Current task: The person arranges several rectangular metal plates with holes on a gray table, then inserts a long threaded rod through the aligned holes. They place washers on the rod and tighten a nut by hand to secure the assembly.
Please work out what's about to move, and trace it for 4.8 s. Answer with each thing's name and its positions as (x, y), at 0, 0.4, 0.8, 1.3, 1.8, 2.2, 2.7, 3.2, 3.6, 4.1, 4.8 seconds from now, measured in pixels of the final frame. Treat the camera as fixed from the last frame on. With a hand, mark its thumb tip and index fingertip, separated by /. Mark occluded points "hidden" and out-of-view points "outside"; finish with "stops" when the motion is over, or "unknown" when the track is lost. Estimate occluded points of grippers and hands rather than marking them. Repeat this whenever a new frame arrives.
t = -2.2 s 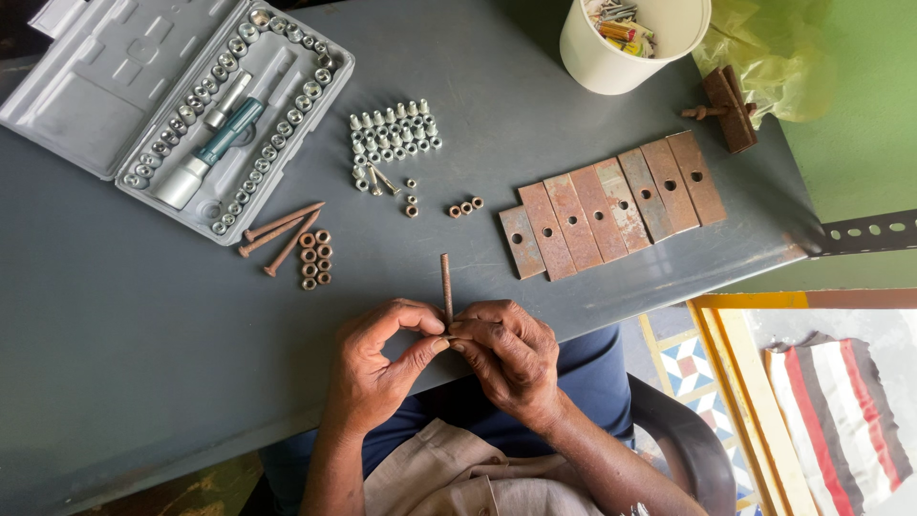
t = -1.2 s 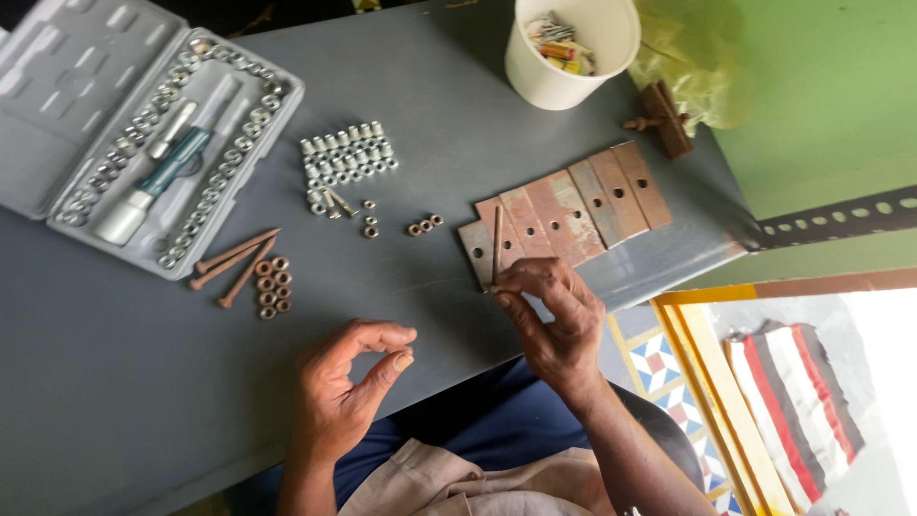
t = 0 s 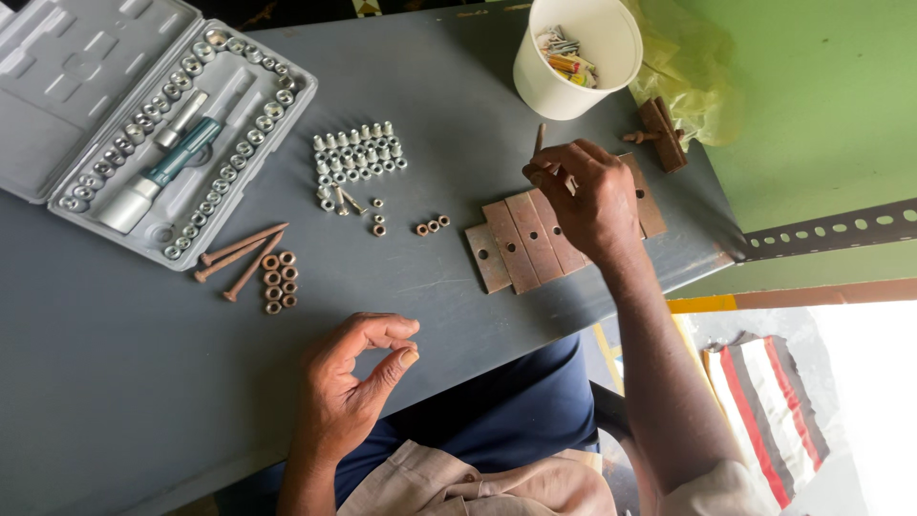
long rusty bolt: (537, 148) (506, 171) (508, 165) (543, 181) (547, 184) (550, 176) stops
three rusty nuts: (433, 225) (433, 225) (433, 225) (433, 225) (433, 225) (433, 225) (433, 225) hidden hidden hidden (507, 186)
right hand: (533, 174)/(535, 165) (547, 171)/(537, 169) (520, 170)/(519, 158) (552, 173)/(549, 166) (555, 174)/(551, 166) (587, 146)/(580, 132) (483, 218)/(477, 204) (427, 243)/(403, 230) (439, 224)/(424, 218) (493, 186)/(483, 178) (521, 174)/(487, 181)

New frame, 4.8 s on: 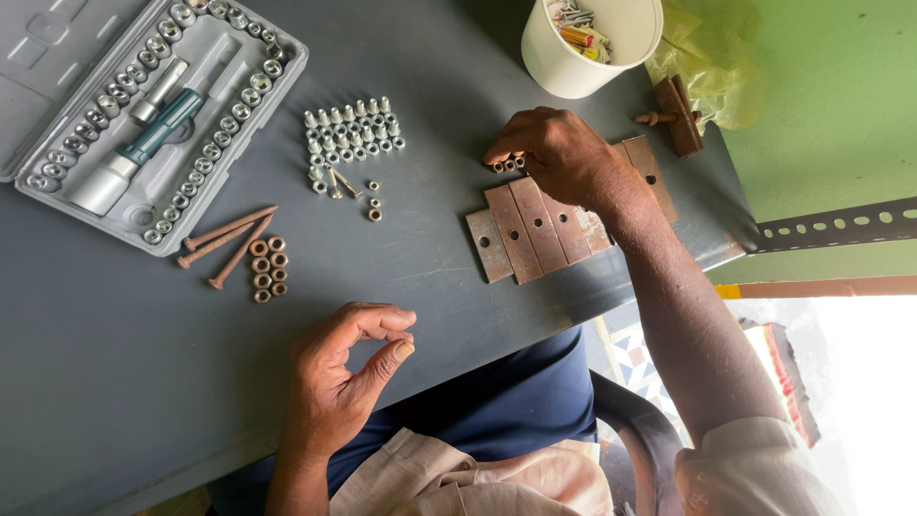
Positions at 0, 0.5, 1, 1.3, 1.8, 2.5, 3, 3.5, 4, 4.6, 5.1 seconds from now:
single rusty nut: (374, 215) (374, 215) (374, 215) (374, 215) (374, 215) (374, 215) (371, 203) hidden hidden hidden (460, 180)
left hand: (410, 341)/(402, 324) (408, 338)/(400, 320) (409, 341)/(401, 320) (408, 341)/(399, 321) (408, 341)/(399, 321) (410, 340)/(401, 320) (408, 338)/(394, 317) (394, 308)/(396, 296) (366, 328)/(372, 322) (362, 329)/(368, 323) (360, 334)/(366, 326)
right hand: (524, 151)/(488, 158) (525, 161)/(490, 170) (527, 168)/(486, 170) (525, 170)/(486, 171) (536, 151)/(498, 142) (487, 188)/(463, 179) (393, 232)/(367, 201) (418, 264)/(391, 224) (467, 197)/(437, 182) (486, 191)/(459, 178) (530, 164)/(500, 140)

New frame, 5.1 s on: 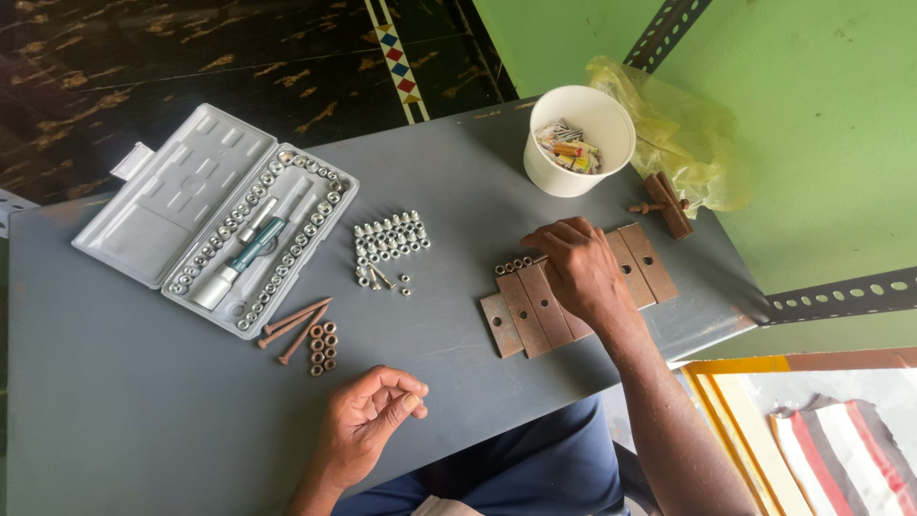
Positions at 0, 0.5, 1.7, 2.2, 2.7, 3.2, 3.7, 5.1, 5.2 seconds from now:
thin silver bolt: (383, 277) (383, 277) (359, 294) (365, 308) (336, 378) (321, 372) (339, 372) (369, 364) (367, 364)
small silver nut: (404, 291) (404, 291) (404, 291) (404, 291) (404, 291) (404, 291) hidden (422, 348) (422, 347)
left hand: (414, 399)/(419, 392) (415, 399)/(420, 392) (417, 403)/(417, 399) (392, 384)/(396, 375) (372, 378)/(372, 368) (357, 372)/(367, 365) (371, 372)/(375, 357) (379, 375)/(380, 358) (381, 375)/(380, 358)
right hand: (554, 255)/(527, 239) (547, 264)/(519, 248) (387, 294)/(399, 285) (418, 303)/(413, 298) (390, 367)/(381, 365) (408, 295)/(401, 286) (405, 309)/(407, 299) (432, 350)/(427, 339) (432, 351)/(427, 337)

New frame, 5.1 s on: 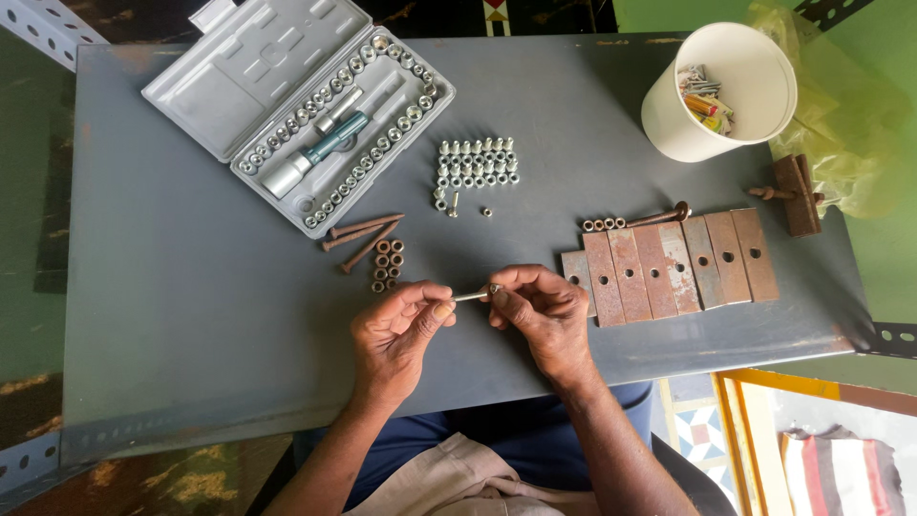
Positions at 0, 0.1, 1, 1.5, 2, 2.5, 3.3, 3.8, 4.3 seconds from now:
right hand: (501, 295)/(496, 282) (500, 296)/(497, 279) (499, 304)/(495, 284) (495, 301)/(490, 289) (525, 282)/(495, 283) (487, 303)/(485, 286) (487, 305)/(486, 287) (506, 296)/(495, 275) (492, 297)/(488, 302)

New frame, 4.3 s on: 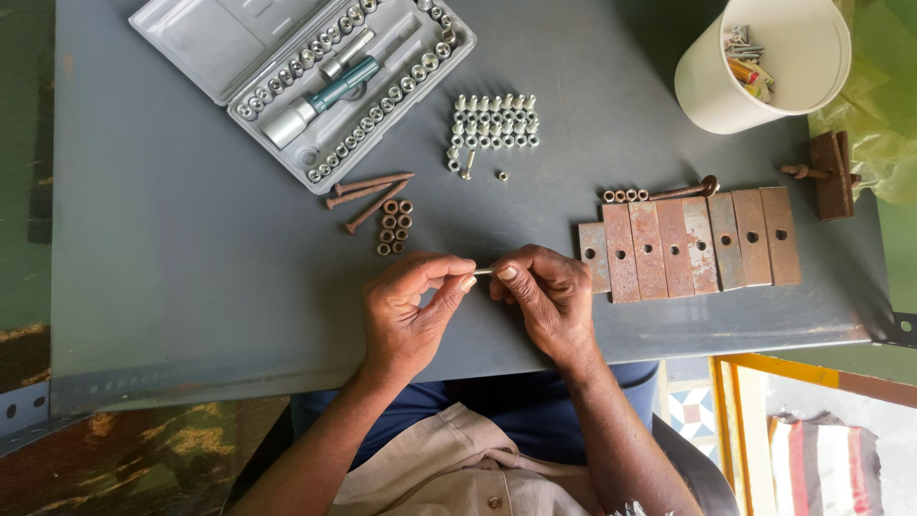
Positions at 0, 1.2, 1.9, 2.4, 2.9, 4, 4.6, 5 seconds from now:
right hand: (502, 266)/(497, 271) (512, 261)/(495, 271) (495, 273)/(495, 259) (500, 271)/(499, 245) (491, 271)/(491, 260) (496, 267)/(492, 273) (488, 274)/(488, 253) (492, 269)/(490, 268)

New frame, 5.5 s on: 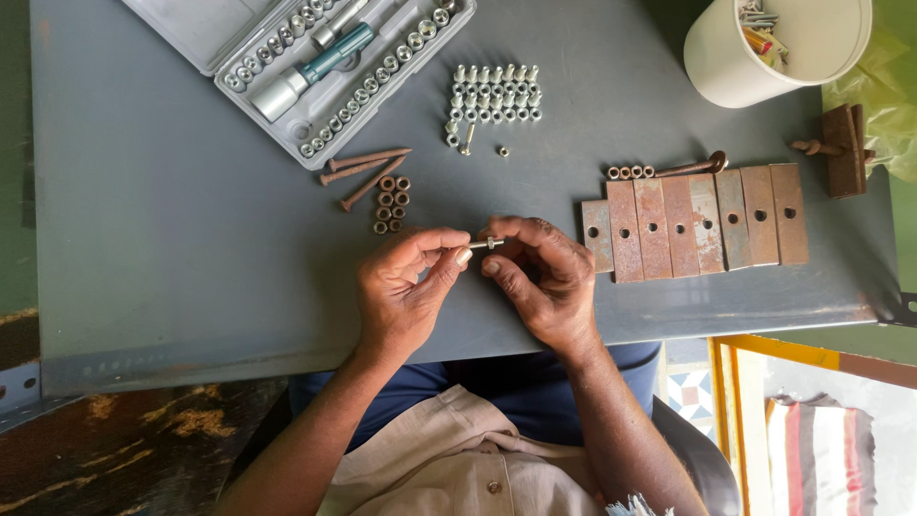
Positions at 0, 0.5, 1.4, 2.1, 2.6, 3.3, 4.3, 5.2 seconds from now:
right hand: (490, 260)/(496, 226) (498, 252)/(496, 251) (489, 256)/(490, 238) (495, 253)/(494, 218) (495, 253)/(498, 233) stops

